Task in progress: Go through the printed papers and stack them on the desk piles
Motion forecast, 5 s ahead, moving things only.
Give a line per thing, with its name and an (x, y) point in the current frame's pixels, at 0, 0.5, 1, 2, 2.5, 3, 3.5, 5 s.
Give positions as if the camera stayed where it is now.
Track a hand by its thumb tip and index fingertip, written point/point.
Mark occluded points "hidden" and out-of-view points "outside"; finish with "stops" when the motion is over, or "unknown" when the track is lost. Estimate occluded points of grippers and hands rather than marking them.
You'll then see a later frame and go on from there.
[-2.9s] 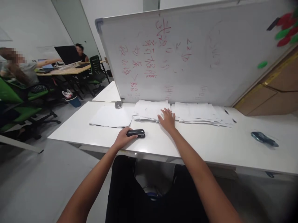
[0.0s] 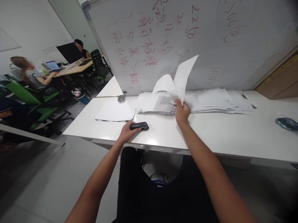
black stapler: (139, 126) (137, 124) (133, 128) (133, 128) (133, 128) (133, 128) (133, 128) (139, 127)
set of white printed sheets: (175, 85) (149, 102) (157, 148) (162, 152) (167, 139) (166, 134) (177, 129) (158, 140)
left hand: (140, 128)/(136, 126) (137, 125)/(134, 120) (133, 143)/(140, 140) (145, 153)/(146, 148) (151, 132)/(151, 126) (147, 130)/(146, 124) (145, 131)/(142, 121) (153, 118)/(150, 123)
right hand: (178, 99)/(175, 104) (166, 115)/(164, 113) (194, 149)/(182, 142) (195, 153)/(189, 138) (181, 142)/(182, 135) (179, 140)/(181, 137) (188, 140)/(192, 135) (170, 146)/(171, 141)

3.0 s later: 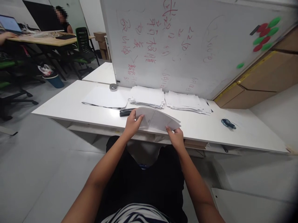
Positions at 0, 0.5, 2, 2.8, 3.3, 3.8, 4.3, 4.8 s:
set of white printed sheets: (156, 120) (164, 118) (147, 125) (167, 120) (174, 116) (186, 98) stops
left hand: (142, 115)/(141, 110) (140, 115)/(138, 107) (145, 108)/(141, 112) (134, 116)/(132, 112) stops
right hand: (166, 125)/(167, 125) (172, 126)/(174, 124) (158, 131)/(158, 128) (179, 126)/(179, 124) (187, 119)/(188, 121) (182, 99)/(187, 96) (168, 103)/(167, 103) (173, 104)/(172, 104)

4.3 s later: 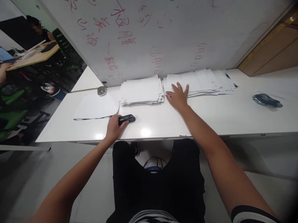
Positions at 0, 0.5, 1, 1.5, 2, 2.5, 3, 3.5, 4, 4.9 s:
black stapler: (126, 119) (126, 119) (127, 119) (127, 119) (127, 119) (126, 120) (127, 119) (127, 119) (122, 121) (119, 122)
set of white printed sheets: (141, 89) (141, 89) (141, 89) (136, 89) (137, 88) (140, 97) (140, 97) (140, 91) (157, 93) (158, 127)
left hand: (126, 121)/(122, 118) (127, 121)/(122, 118) (127, 121)/(123, 118) (127, 122)/(123, 119) (127, 122)/(123, 118) (127, 122)/(123, 118) (127, 121)/(123, 118) (127, 122)/(123, 118) (126, 125)/(122, 117) (125, 142)/(132, 135)
right hand: (167, 95)/(166, 94) (174, 93)/(173, 93) (141, 102)/(142, 95) (147, 98)/(147, 100) (148, 96)/(149, 101) (145, 100)/(147, 100) (146, 98)/(148, 94) (148, 96)/(148, 96) (162, 112)/(161, 104) (169, 136)/(185, 111)

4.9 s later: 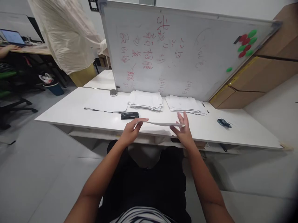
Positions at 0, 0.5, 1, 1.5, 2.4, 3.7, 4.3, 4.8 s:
black stapler: (129, 115) (129, 115) (129, 115) (129, 115) (134, 118) (134, 117) (135, 118) (133, 119)
set of white printed sheets: (161, 123) (154, 123) (154, 121) (163, 115) (157, 121) (156, 121) stops
left hand: (142, 124)/(146, 121) (142, 122)/(139, 116) (144, 122)/(141, 119) (140, 117)/(138, 112) (133, 112)/(131, 116) (132, 112)/(130, 117) (137, 110)/(137, 108) (146, 107)/(143, 101)
right hand: (169, 128)/(181, 114) (168, 121)/(168, 119) (163, 123)/(164, 122) (172, 122)/(172, 123) (168, 123)/(169, 123) (167, 125)/(167, 124) (165, 126)/(163, 125) (165, 125)/(163, 124)

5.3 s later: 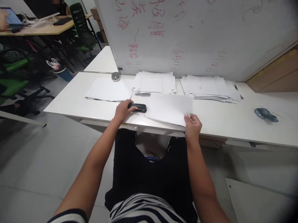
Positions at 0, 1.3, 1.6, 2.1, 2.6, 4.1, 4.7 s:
set of white printed sheets: (169, 109) (205, 82) (206, 84) stops
set of white printed sheets: (156, 82) (156, 82) (156, 82) (156, 82) (149, 86) (154, 83) (147, 85)
right hand: (186, 114)/(186, 115) (220, 81)/(227, 81) (177, 86)/(178, 79) (155, 90)/(155, 90) (156, 89)/(155, 92) (156, 89)/(155, 90) (161, 100)/(158, 97)

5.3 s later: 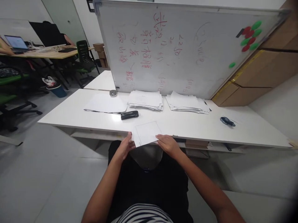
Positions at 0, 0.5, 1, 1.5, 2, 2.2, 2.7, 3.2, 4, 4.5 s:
set of white printed sheets: (147, 133) (156, 139) (152, 115) (152, 114) (157, 121) (155, 121) (153, 124) (153, 125) (163, 119) (169, 112)
left hand: (131, 132)/(135, 136) (142, 138)/(142, 135) (141, 120)/(137, 115) (140, 118)/(140, 115) (133, 116)/(131, 112) (134, 117)/(133, 113) (142, 104)/(138, 109) (140, 104)/(138, 110) (134, 118)/(133, 113) (134, 118)/(133, 114)
right hand: (158, 142)/(156, 142) (172, 138)/(178, 129) (162, 120)/(165, 114) (166, 119)/(164, 120) (171, 121)/(169, 119) (168, 121)/(166, 119) (166, 123)/(166, 117) (166, 123)/(166, 118) (177, 120)/(176, 119) (186, 113)/(186, 111)

